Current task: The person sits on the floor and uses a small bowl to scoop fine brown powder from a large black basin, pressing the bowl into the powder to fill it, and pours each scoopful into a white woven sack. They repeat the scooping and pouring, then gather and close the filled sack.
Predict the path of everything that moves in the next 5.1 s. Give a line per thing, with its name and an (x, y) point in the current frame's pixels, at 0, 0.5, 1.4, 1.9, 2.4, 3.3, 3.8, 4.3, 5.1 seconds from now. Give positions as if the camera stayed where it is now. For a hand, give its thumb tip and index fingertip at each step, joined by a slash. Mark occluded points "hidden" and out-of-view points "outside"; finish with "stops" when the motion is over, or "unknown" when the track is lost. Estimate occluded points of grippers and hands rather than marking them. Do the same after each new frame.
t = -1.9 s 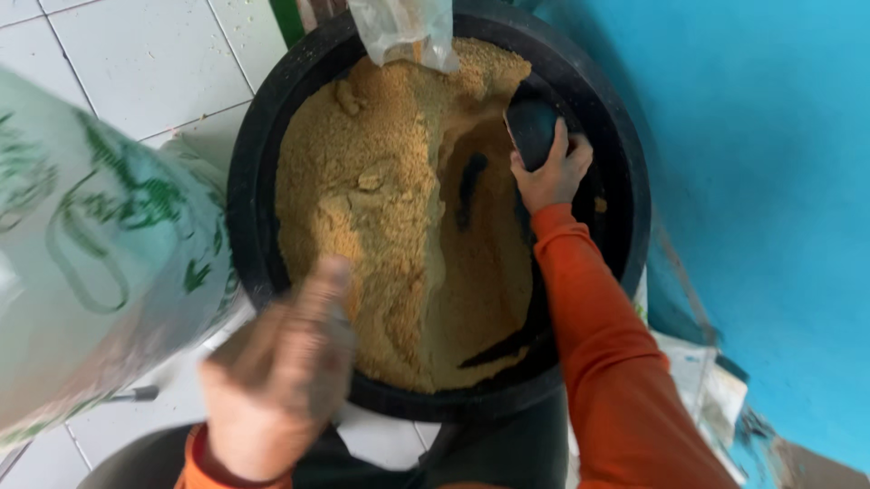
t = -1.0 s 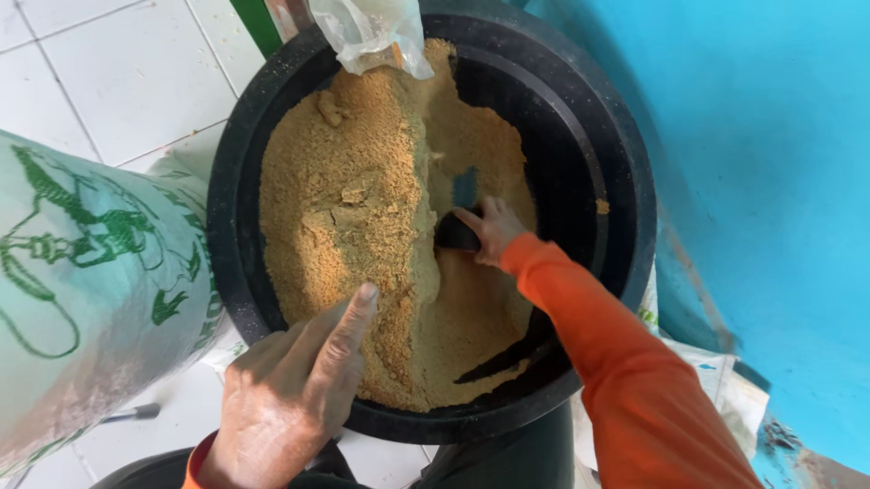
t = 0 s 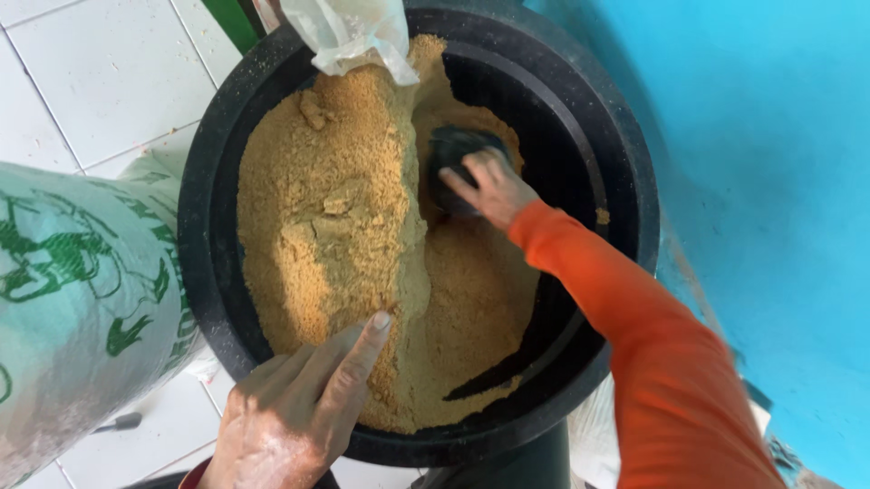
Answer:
small black bowl with red interior: (466, 166) (509, 193) (472, 259) (488, 300) (506, 316) (533, 226) (426, 78) outside outside
white woven sack with green print: (84, 306) (84, 306) (84, 306) (84, 306) (84, 306) (84, 306) outside outside outside
left hand: (343, 380)/(369, 310) (361, 347)/(395, 287) (387, 382)/(430, 318) (367, 378)/(411, 324) (314, 407)/(318, 361) outside outside outside outside
right hand: (483, 184)/(443, 164) (506, 211)/(478, 187) (495, 283)/(467, 244) (488, 301)/(469, 279) (530, 280)/(508, 261) (593, 203)/(550, 177) (540, 28)/outside unknown

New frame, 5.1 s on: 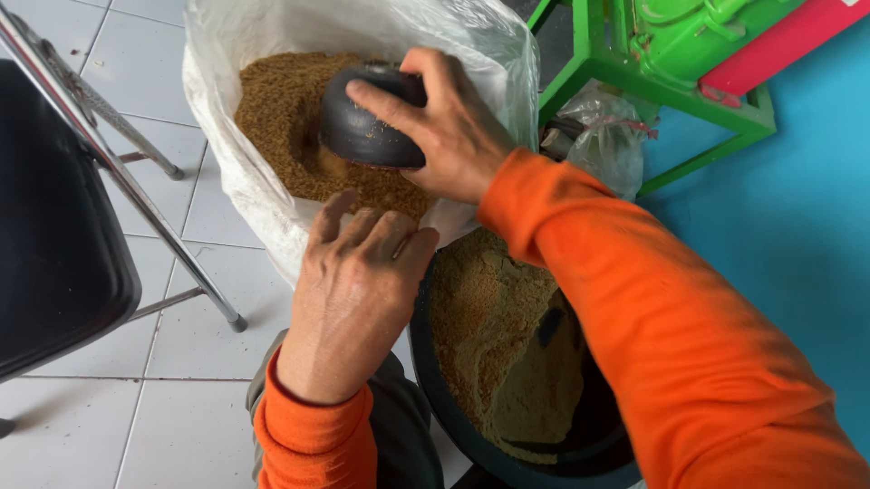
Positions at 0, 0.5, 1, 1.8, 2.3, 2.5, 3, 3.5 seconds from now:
small black bowl with red interior: (374, 117) (459, 77) (597, 286) (533, 373) (545, 278) (527, 340) (565, 332) (545, 379)
white woven sack with green print: (353, 136) (326, 135) (357, 221) stops
left hand: (410, 256)/(427, 236) (430, 233)/(440, 232) (543, 316)/(567, 295) (530, 340)/(554, 316) (527, 351)/(547, 329) (561, 374)/(572, 345) (542, 405)/(503, 381) (551, 369)/(534, 363)
right hand: (395, 151)/(349, 93) (475, 112)/(519, 37) (591, 304)/(630, 271) (530, 398)/(539, 352) (539, 281)/(536, 258) (523, 358)/(524, 324) (564, 353)/(559, 318) (547, 384)/(546, 355)

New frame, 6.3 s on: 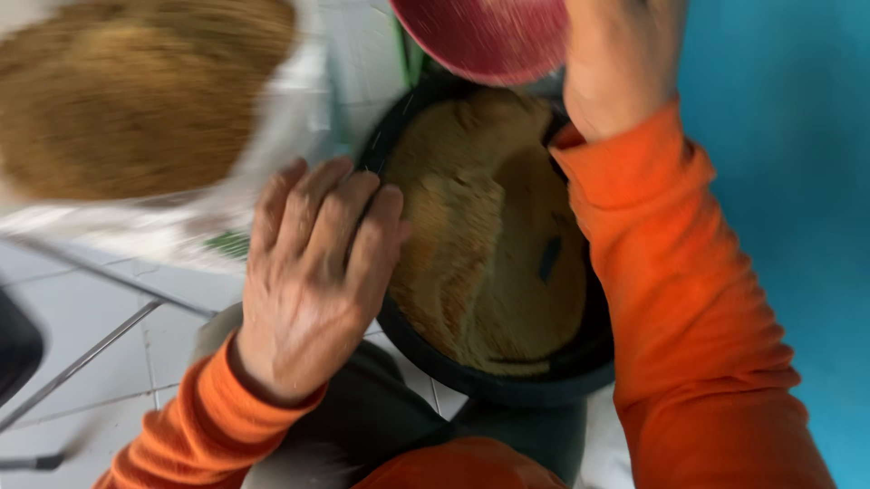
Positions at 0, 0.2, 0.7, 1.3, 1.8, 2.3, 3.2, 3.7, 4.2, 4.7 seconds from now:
small black bowl with red interior: (487, 34) (566, 125) (505, 196) (488, 290) (499, 307) (534, 306) (591, 270) (632, 226) (605, 43) outside
white woven sack with green print: (150, 122) (150, 122) (150, 122) (150, 122) (150, 122) (150, 122) (150, 122) (150, 122) (150, 122) (198, 96)
left hand: (394, 223)/(387, 188) (450, 271)/(452, 231) (501, 358)/(498, 328) (490, 402)/(495, 358) (501, 388)/(499, 341) (547, 311)/(525, 263) (511, 248)/(528, 211) (414, 207)/(406, 172) outside outside
right hand: (563, 13)/outside (587, 142)/(631, 94) (501, 207)/(487, 184) (502, 301)/(479, 273) (509, 312)/(482, 292) (556, 287)/(541, 266) (631, 271)/(613, 254) (680, 221)/(646, 197) (679, 20)/outside outside

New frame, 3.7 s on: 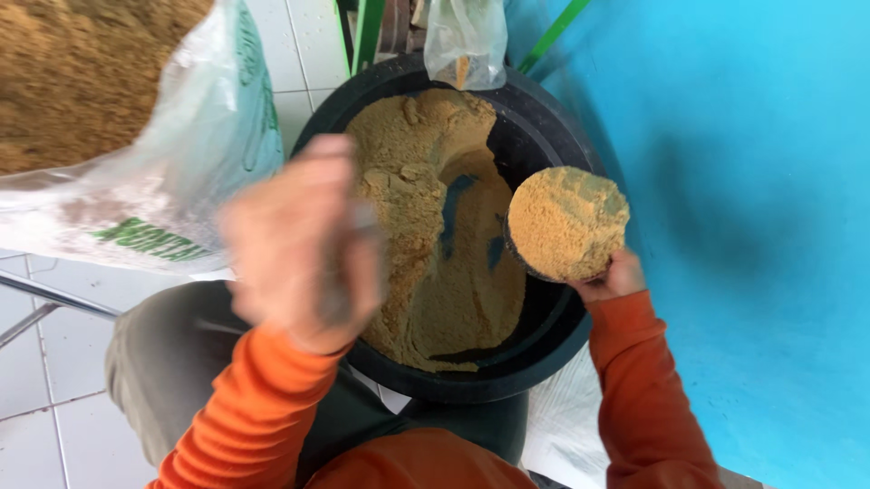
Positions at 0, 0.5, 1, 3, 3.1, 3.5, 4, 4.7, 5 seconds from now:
small black bowl with red interior: (565, 225) (518, 49) outside outside (456, 67) (512, 211) (508, 210) (378, 201) (378, 201)
white woven sack with green print: (129, 129) (129, 129) (119, 74) (119, 141) stops
left hand: (348, 205)/(335, 169) outside outside unknown
right hand: (607, 221)/(578, 198) (603, 33)/(547, 7) outside (422, 54)/outside (502, 123)/(575, 56) (494, 232)/(536, 204) (492, 235)/(521, 202) (461, 224)/(476, 215) (555, 331)/(601, 337)

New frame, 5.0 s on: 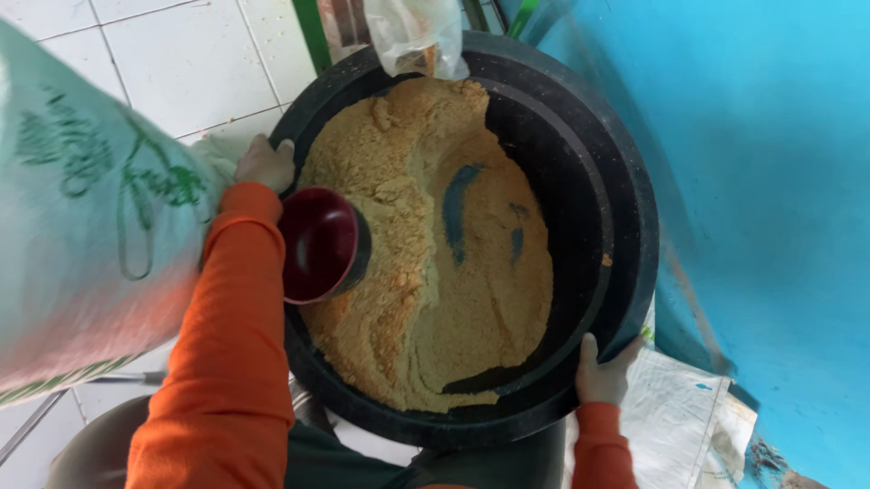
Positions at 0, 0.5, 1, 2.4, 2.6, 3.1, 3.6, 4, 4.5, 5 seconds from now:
large black basin: (462, 242) (460, 209) (444, 212) (454, 219) stops
white woven sack with green print: (102, 224) (102, 224) (102, 224) (102, 224) (102, 224) (102, 224) (102, 224) (102, 224) (102, 224) (151, 263)
left hand: (287, 138)/(265, 139) (279, 195)/(247, 211) (338, 344)/(304, 366) (371, 96)/(409, 99) (385, 86)/(438, 95) (421, 267)/(389, 198) (396, 313)/(382, 254) (393, 328)/(384, 288) outside outside
right hand: (592, 332)/(650, 332) (624, 240)/(672, 213) (587, 117)/(605, 67) (516, 121)/(491, 89) (499, 133)/(483, 103) (435, 343)/(434, 326) (386, 391)/(409, 363) (348, 394)/(368, 353) (259, 409)/(311, 394) outside/(147, 211)

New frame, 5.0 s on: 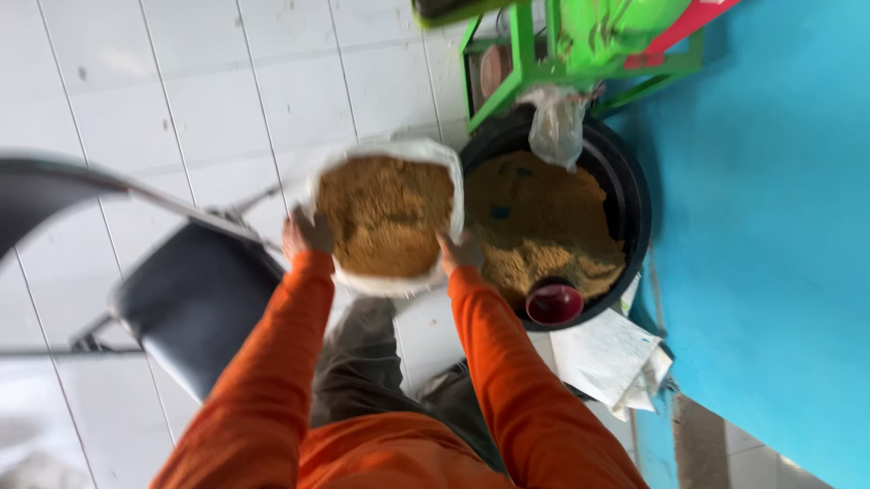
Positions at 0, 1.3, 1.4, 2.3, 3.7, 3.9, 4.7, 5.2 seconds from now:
white woven sack with green print: (383, 217) (395, 224) (383, 223) (387, 221) (367, 241) (363, 248) (355, 264) (374, 256)
left hand: (320, 198)/(292, 190) (339, 183)/(330, 194) (331, 179)/(324, 193) (363, 177)/(365, 155) (374, 168)/(363, 170) (362, 178)/(352, 178) (349, 197)/(341, 195) (374, 191)/(359, 186)
right hand: (430, 217)/(452, 220) (459, 223)/(465, 258) (455, 230)/(461, 259) (389, 280)/(412, 306) (385, 307)/(385, 302) (366, 334)/(370, 328) (370, 356)/(373, 354) (390, 326)/(393, 330)

